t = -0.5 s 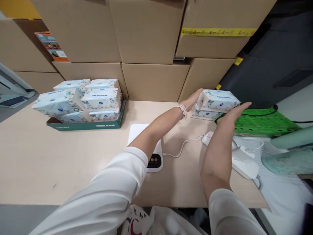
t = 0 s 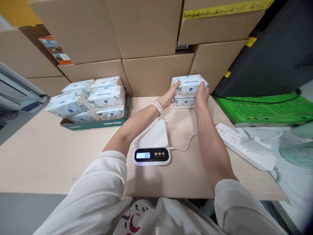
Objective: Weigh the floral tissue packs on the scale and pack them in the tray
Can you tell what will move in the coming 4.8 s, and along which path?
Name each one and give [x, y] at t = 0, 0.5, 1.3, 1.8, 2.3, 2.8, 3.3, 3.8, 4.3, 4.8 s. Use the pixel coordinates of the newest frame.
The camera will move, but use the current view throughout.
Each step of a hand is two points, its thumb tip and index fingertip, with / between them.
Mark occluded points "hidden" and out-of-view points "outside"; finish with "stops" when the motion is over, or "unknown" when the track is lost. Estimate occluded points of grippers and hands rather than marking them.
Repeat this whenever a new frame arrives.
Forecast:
floral tissue pack: [189, 86] [150, 108] [150, 126] [150, 126] [150, 126] [150, 126] [150, 126] [150, 126] [150, 126] [137, 124]
right hand: [212, 79]/[200, 81] [164, 119]/[167, 103] [185, 131]/[181, 120] [181, 133]/[174, 124] [181, 133]/[174, 124] [181, 133]/[174, 124] [182, 133]/[174, 124] [182, 132]/[174, 123] [175, 136]/[172, 122] [153, 140]/[156, 119]

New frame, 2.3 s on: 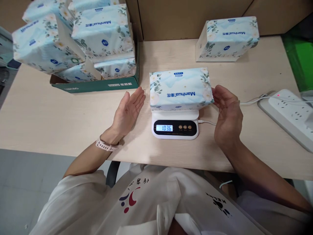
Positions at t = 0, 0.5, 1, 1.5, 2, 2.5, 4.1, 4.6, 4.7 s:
floral tissue pack: [180, 89] [180, 89] [180, 89] [180, 89] [180, 89] [165, 85] outside stops
floral tissue pack: [227, 39] [227, 39] [227, 39] [227, 39] [227, 39] [227, 39] [220, 41] [186, 71] [181, 85]
left hand: [128, 88]/[142, 84] [127, 88]/[144, 83] [127, 89]/[144, 83] [127, 88]/[144, 84] [131, 94]/[148, 85] [126, 104]/[129, 71] [219, 1]/[211, 19] [164, 74]/[186, 62] [156, 100]/[173, 79]
right hand: [233, 102]/[215, 87] [235, 102]/[215, 87] [236, 103]/[217, 87] [239, 101]/[217, 86] [215, 105]/[210, 84] [184, 112]/[191, 77] unknown

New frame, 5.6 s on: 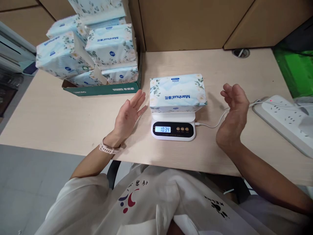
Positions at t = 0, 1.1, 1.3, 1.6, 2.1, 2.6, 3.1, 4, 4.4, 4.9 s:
floral tissue pack: [64, 55] [64, 55] [64, 55] [64, 55] [64, 55] [64, 55] [64, 55] [93, 84] [175, 95] [176, 94]
floral tissue pack: [178, 93] [178, 93] [178, 93] [176, 95] outside [91, 15] [94, 22] stops
left hand: [128, 97]/[146, 89] [137, 104]/[151, 88] [137, 104]/[148, 89] [141, 112]/[150, 90] [70, 32]/outside [65, 17]/outside [0, 45]/outside [23, 126]/[42, 64] [155, 106]/[156, 76] [132, 92]/[145, 89]
right hand: [233, 114]/[234, 86] [216, 107]/[203, 88] [220, 108]/[203, 90] [214, 107]/[202, 89] [144, 45]/outside [107, 27]/[113, 2] [89, 56]/[87, 49] [130, 101]/[134, 95] [203, 101]/[193, 101] [220, 108]/[218, 89]

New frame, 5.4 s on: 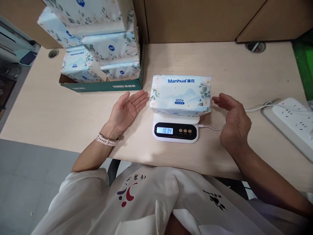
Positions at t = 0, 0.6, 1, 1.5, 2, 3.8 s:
left hand: [130, 87]/[145, 91] [130, 88]/[145, 93] [130, 87]/[145, 93] [130, 88]/[146, 92] [128, 86]/[142, 97] [139, 103]/[148, 90]
right hand: [228, 112]/[221, 94] [232, 111]/[220, 95] [233, 112]/[220, 95] [231, 112]/[219, 95] [233, 111]/[211, 109] [216, 111]/[216, 90]

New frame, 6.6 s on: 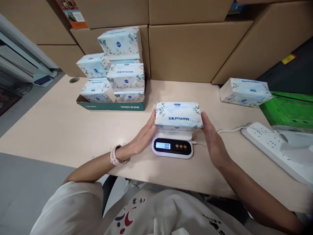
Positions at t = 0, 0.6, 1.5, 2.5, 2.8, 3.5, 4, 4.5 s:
left hand: [155, 122]/[158, 107] [141, 114]/[149, 113] [143, 115]/[150, 115] [145, 117]/[149, 125] [144, 113]/[147, 131] [139, 110]/[140, 125] [137, 112]/[131, 118] [138, 113]/[131, 119]
right hand: [209, 127]/[201, 111] [225, 124]/[206, 119] [232, 123]/[207, 122] [232, 124]/[206, 129] [228, 125]/[203, 132] [238, 122]/[210, 128] [228, 117]/[236, 111] [227, 119]/[228, 112]

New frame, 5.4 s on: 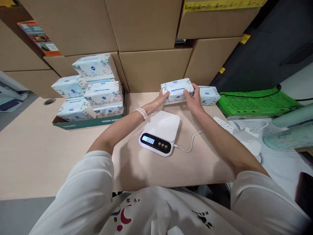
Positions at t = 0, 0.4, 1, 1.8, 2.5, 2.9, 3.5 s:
floral tissue pack: [103, 93] [103, 93] [103, 93] [132, 103] [153, 122] stops
white digital scale: [160, 133] [160, 133] [156, 136] [148, 141] stops
left hand: [170, 91]/[166, 85] [177, 87]/[166, 84] [150, 119]/[151, 116] unknown
right hand: [182, 90]/[189, 83] [184, 96]/[184, 89] [165, 125]/[167, 119] [146, 98]/[135, 101] [183, 124]/[178, 116] [176, 129]/[173, 120] [176, 130]/[175, 119]

